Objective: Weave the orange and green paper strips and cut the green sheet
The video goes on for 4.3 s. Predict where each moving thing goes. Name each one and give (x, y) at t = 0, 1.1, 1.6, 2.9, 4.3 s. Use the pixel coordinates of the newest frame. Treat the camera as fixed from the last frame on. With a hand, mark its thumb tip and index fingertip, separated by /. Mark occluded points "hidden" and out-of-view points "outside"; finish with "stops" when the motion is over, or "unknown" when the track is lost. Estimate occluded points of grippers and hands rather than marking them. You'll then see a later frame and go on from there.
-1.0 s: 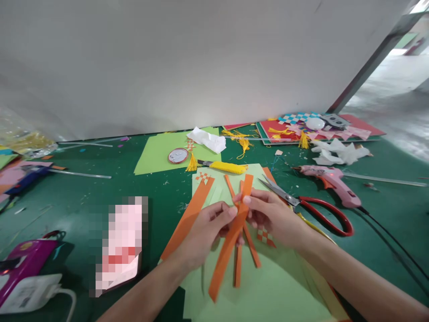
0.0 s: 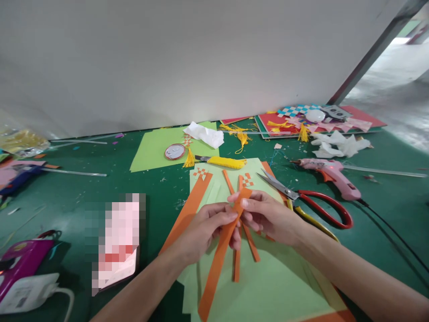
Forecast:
long orange paper strip: (222, 248) (200, 268) (199, 272) (191, 284) (190, 289)
right hand: (239, 202)/(233, 205) (236, 198)/(230, 200) (235, 198)/(230, 202) (233, 202)/(235, 212) (236, 200)/(241, 212)

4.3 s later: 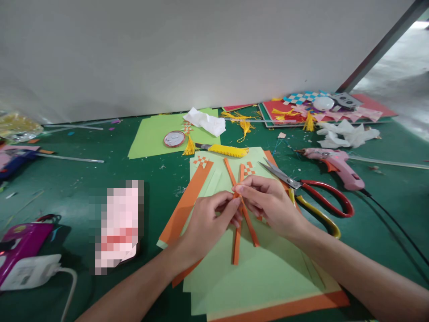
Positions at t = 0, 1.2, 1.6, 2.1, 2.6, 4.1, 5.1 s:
long orange paper strip: (190, 270) (234, 192) (236, 193) (236, 195) (236, 195) (241, 181) (243, 177)

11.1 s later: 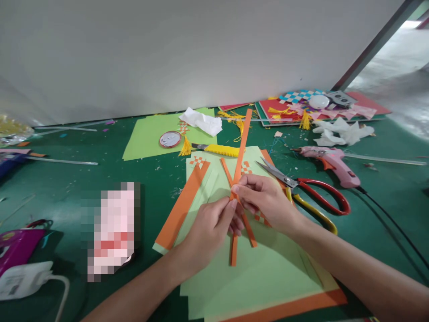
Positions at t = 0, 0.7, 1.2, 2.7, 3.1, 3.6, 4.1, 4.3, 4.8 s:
long orange paper strip: (238, 172) (234, 175) (237, 170) (237, 166) (242, 162) (245, 158) (246, 157) (247, 155) (250, 152)

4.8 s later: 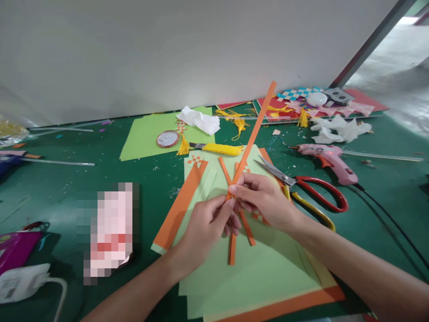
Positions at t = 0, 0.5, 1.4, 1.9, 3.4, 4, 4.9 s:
long orange paper strip: (247, 150) (241, 152) (256, 139) (260, 138) (240, 166) (243, 174) (235, 175)
right hand: (229, 186)/(240, 199) (228, 190)/(239, 203) (229, 189)/(239, 201) (229, 190)/(237, 202) (233, 196)/(241, 200) (240, 189)/(248, 194) (229, 194)/(236, 199)

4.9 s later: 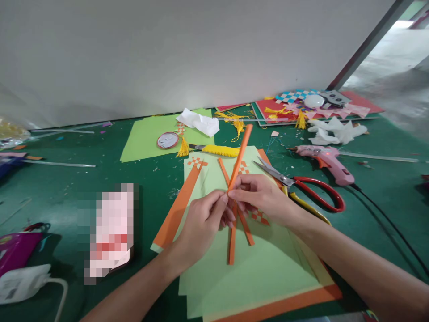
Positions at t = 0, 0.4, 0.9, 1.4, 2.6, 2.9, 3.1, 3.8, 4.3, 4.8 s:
long orange paper strip: (234, 176) (236, 179) (238, 179) (234, 184) (203, 254) (204, 252) (204, 252) (212, 245) (207, 250) (212, 244)
left hand: (230, 196)/(234, 213) (230, 197)/(231, 215) (232, 199)/(233, 216) (232, 198)/(233, 217) (234, 200)/(235, 220) (234, 198)/(236, 216) (234, 198)/(235, 216) (233, 200)/(233, 220) (235, 204)/(239, 222) (233, 203)/(235, 225)
right hand: (228, 194)/(235, 199) (227, 192)/(237, 199) (232, 184)/(244, 192) (230, 190)/(241, 197) (232, 187)/(247, 194) (233, 185)/(247, 192) (230, 187)/(245, 193) (228, 191)/(237, 200) (243, 172)/(258, 181) (236, 201)/(241, 206)

